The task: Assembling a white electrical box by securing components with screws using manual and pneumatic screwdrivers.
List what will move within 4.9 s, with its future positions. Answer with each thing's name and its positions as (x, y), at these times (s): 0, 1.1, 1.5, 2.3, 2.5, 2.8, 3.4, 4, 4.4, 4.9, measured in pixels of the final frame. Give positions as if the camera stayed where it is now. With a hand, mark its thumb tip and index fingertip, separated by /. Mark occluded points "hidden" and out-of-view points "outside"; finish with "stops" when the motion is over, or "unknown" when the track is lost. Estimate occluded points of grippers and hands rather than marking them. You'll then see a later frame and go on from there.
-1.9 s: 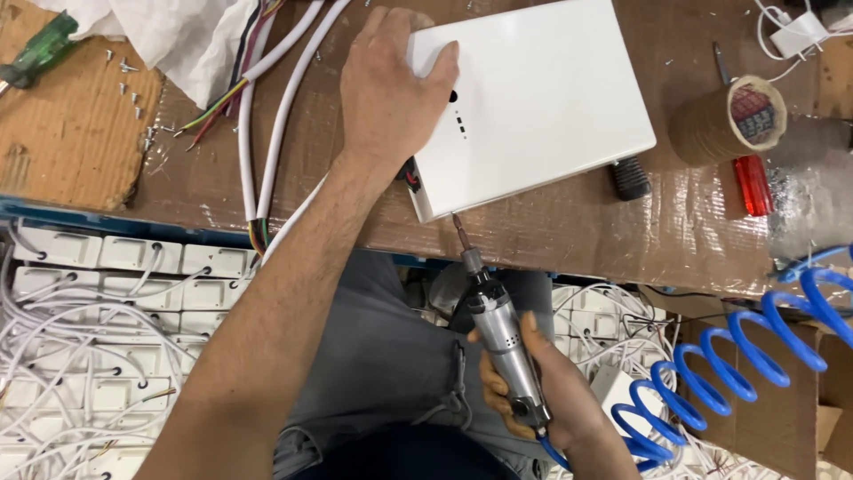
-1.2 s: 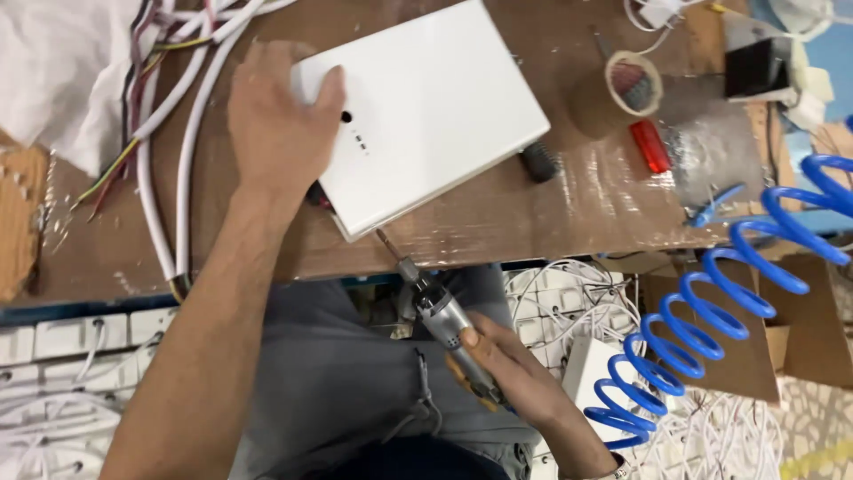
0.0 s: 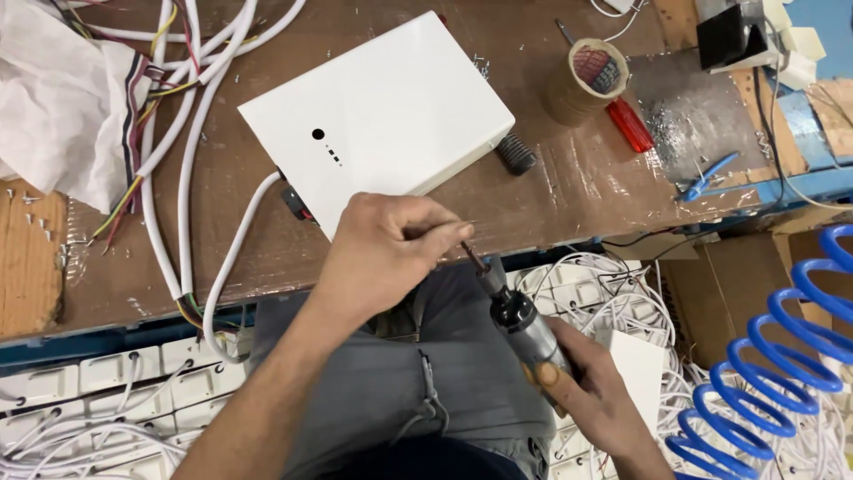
silver pneumatic screwdriver: (530, 340) (536, 235) (536, 234) (547, 229) (544, 232) (543, 230) (553, 219) (552, 225) stops
left hand: (463, 233)/(462, 236) (471, 79)/(412, 35) (472, 78)/(411, 34) (477, 82)/(407, 31) (476, 79)/(405, 28) (479, 80)/(408, 31) (481, 89)/(409, 31) stops
right hand: (539, 370)/(521, 330) (545, 246)/(536, 260) (545, 244)/(534, 252) (554, 236)/(553, 256) (561, 225)/(545, 258) (566, 218)/(543, 249) (546, 229)/(574, 236) (561, 224)/(552, 246) (554, 225)/(552, 256) (568, 214)/(551, 254)

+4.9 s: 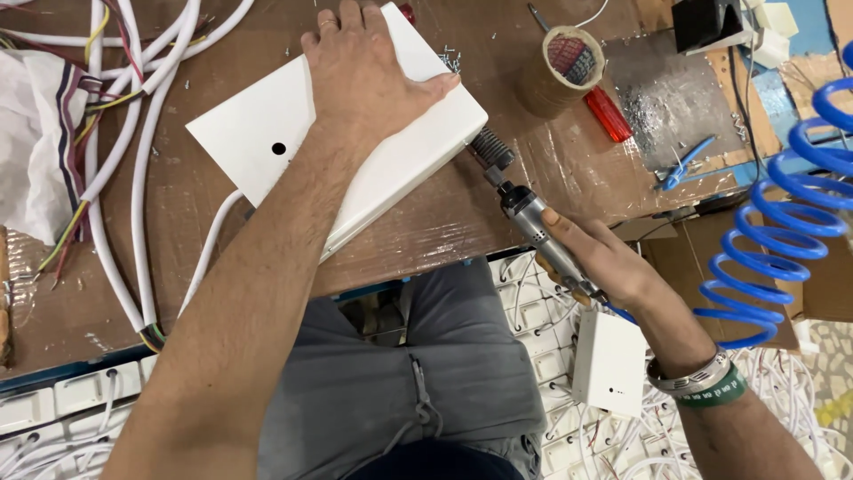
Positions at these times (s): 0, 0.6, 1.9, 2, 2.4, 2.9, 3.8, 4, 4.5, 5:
white electrical box: (340, 129) (340, 128) (334, 127) (336, 130) (333, 143) stops
silver pneumatic screwdriver: (536, 221) (538, 223) (571, 155) stops
red-handled screwdriver: (605, 112) (605, 112) (657, 88) (649, 132) (525, 325) (518, 316) (508, 317) (511, 321) (516, 306) (519, 309)
left hand: (452, 77)/(367, 12) (452, 73)/(370, 16) (442, 73)/(368, 12) (444, 83)/(372, 8) (435, 115)/(384, 38) (436, 111)/(383, 31) (432, 112)/(379, 34) (433, 109)/(380, 33) (434, 112)/(379, 35) (432, 112)/(378, 26)
right hand: (552, 212)/(536, 253) (556, 217)/(537, 252) (651, 118)/(645, 118) (635, 181)/(641, 151) (540, 343)/(517, 332) (528, 336)/(516, 322) (522, 317)/(496, 311) (535, 309)/(497, 312) (515, 316)/(519, 288) (531, 298)/(511, 297)

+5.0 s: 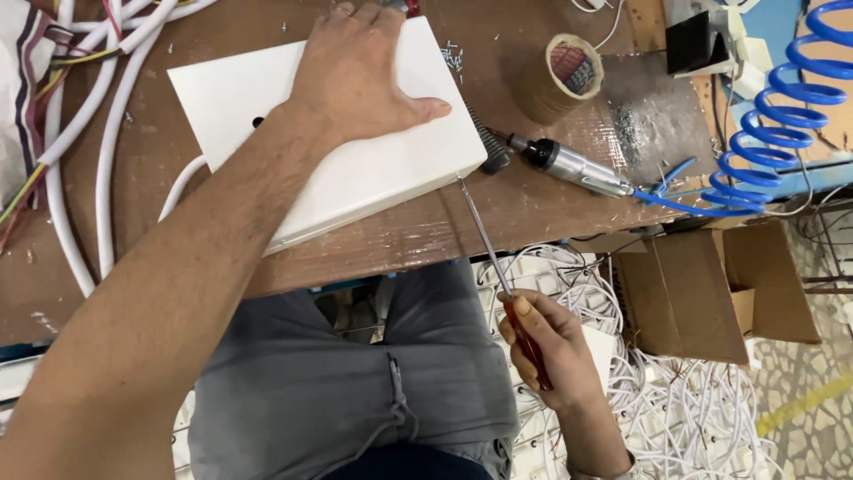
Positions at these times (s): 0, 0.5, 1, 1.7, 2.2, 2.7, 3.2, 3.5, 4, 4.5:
white electrical box: (332, 131) (329, 130) (329, 130) (329, 130) (329, 130) (326, 127) (313, 136) stops
red-handled screwdriver: (516, 315) (527, 310) (509, 312) (518, 304) (537, 295) (539, 285) (525, 315) (507, 314) (500, 324) (484, 332)
small silver screw: (460, 180) (467, 180) (455, 184) (455, 166) (461, 170) (460, 163) (440, 191) (443, 189) (444, 196) (449, 190)
left hand: (439, 109)/(392, 15) (448, 121)/(438, 70) (500, 281)/(500, 289) (505, 283)/(510, 285) (516, 274)/(512, 275) (443, 37)/(393, 33) (429, 66)/(396, 76) (430, 65)/(401, 70) (452, 57)/(430, 42) (490, 275)/(476, 291)
right hand: (525, 305)/(504, 302) (507, 314)/(527, 292) (514, 330)/(514, 301) (513, 332)/(537, 312) (572, 299)/(525, 303) (564, 292)/(529, 303) (561, 315)/(524, 313) (505, 330)/(507, 312) (488, 337)/(495, 322) (486, 340)/(481, 325)

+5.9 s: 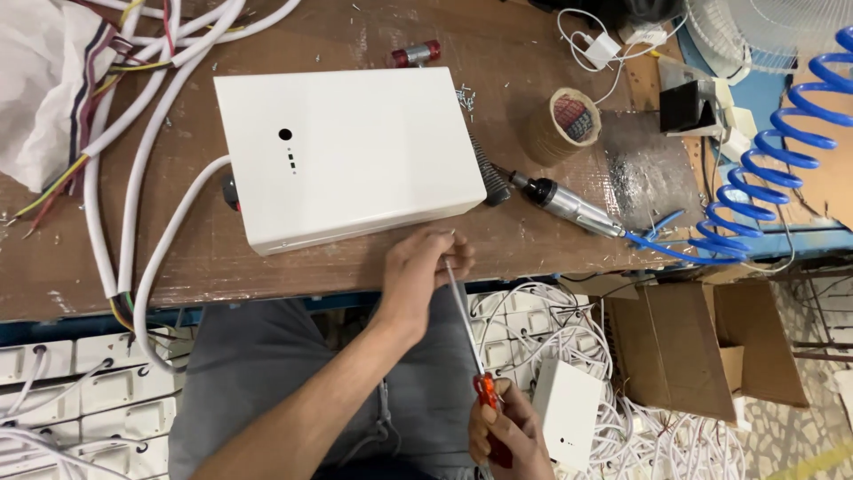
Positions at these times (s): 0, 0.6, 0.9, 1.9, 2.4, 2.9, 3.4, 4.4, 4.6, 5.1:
red-handled screwdriver: (485, 389) (549, 316) (535, 135) (506, 325) (488, 387) (482, 426) (487, 422) (497, 365) stops
small silver screw: hidden hidden hidden hidden hidden (445, 286) (449, 283) (456, 229) (456, 228) (463, 223)
left hand: (452, 243)/(465, 243) (392, 324)/(398, 300) (392, 325)/(393, 314) (411, 325)/(434, 320) (404, 310)/(408, 310) (438, 284)/(451, 287) (446, 279)/(457, 282) (451, 232)/(462, 232) (452, 233)/(463, 233) (461, 240)/(476, 237)
right hand: (489, 410)/(484, 393) (521, 313)/(517, 314) (513, 133)/(514, 137) (478, 315)/(479, 292) (469, 403)/(479, 361) (473, 446)/(474, 405) (476, 436)/(472, 399) (503, 384)/(495, 358) (499, 383)/(488, 360) (519, 362)/(476, 355)

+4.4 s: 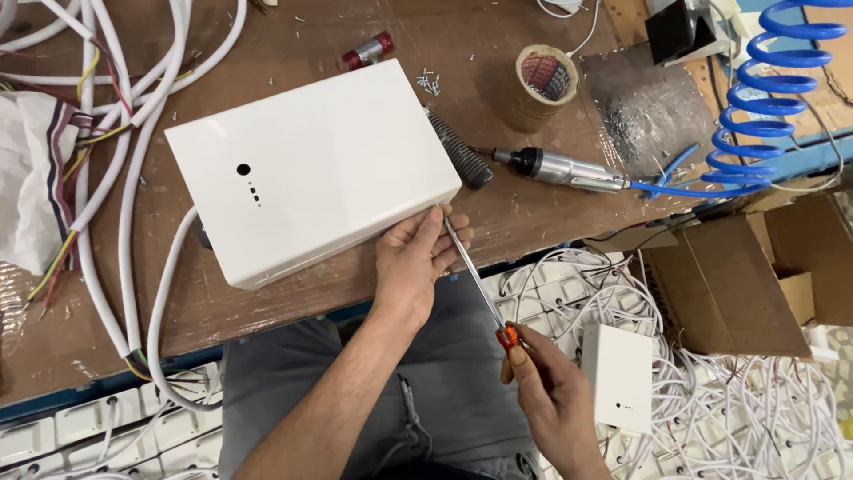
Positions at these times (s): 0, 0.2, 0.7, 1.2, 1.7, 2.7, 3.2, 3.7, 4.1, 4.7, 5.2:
red-handled screwdriver: (508, 337) (502, 338) (507, 338) (515, 331) (518, 328) (511, 331) (500, 341) (491, 351) (500, 340) (494, 335) (491, 353)
left hand: (436, 214)/(449, 212) (437, 215)/(451, 212) (445, 220)/(461, 214) (452, 219)/(458, 222) (460, 226)/(465, 225) (408, 89)/(387, 84) (417, 88)/(390, 82) (415, 86)/(383, 78) (417, 86)/(388, 80) (420, 84)/(385, 73) (414, 89)/(382, 74)
right hand: (514, 356)/(505, 331) (511, 355)/(499, 334) (528, 331)/(484, 332) (514, 360)/(531, 330) (509, 361)/(529, 328) (523, 339)/(501, 331) (494, 352)/(507, 331) (509, 338)/(508, 373) (493, 351)/(511, 331) (489, 352)/(503, 327) (515, 341)/(493, 348)

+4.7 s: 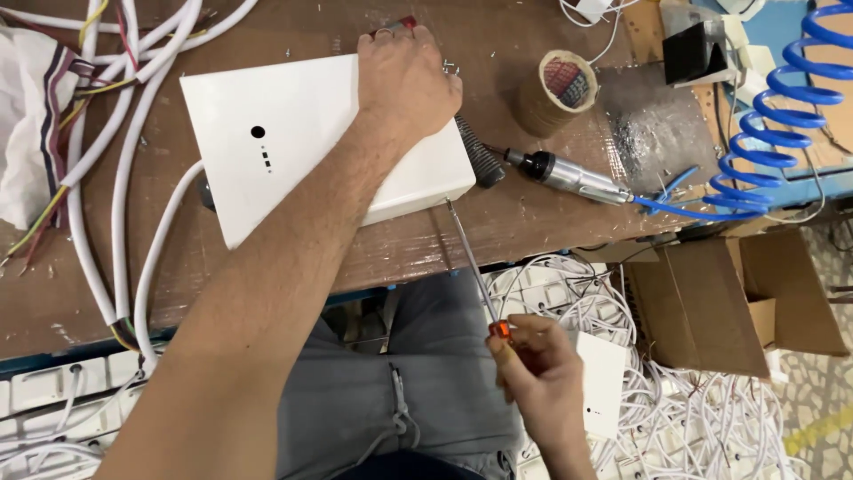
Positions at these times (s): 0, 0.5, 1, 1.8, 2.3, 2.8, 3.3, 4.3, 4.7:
white electrical box: (331, 144) (324, 149) (325, 149) (328, 120) (344, 137) (330, 153) (320, 138) stops
red-handled screwdriver: (500, 331) (494, 348) (503, 335) (518, 249) (603, 212) (571, 247) (566, 261) (547, 265) (560, 263)
small silver screw: (448, 201) (445, 205) (444, 202) (473, 158) (491, 131) (478, 161) (474, 160) (466, 160) (466, 163)
left hand: (449, 71)/(415, 56) (444, 75)/(412, 56) (446, 73)/(411, 55) (452, 57)/(430, 50) (436, 52)/(417, 45) (434, 46)/(393, 16) (428, 40)/(391, 14) (423, 42)/(384, 14) (425, 46)/(387, 15)
right hand: (494, 347)/(509, 323) (518, 338)/(496, 343) (494, 343)/(512, 327) (510, 256)/(516, 251) (593, 218)/(607, 193) (569, 253)/(564, 267) (559, 271)/(572, 252) (541, 268)/(561, 255) (548, 267)/(562, 258)

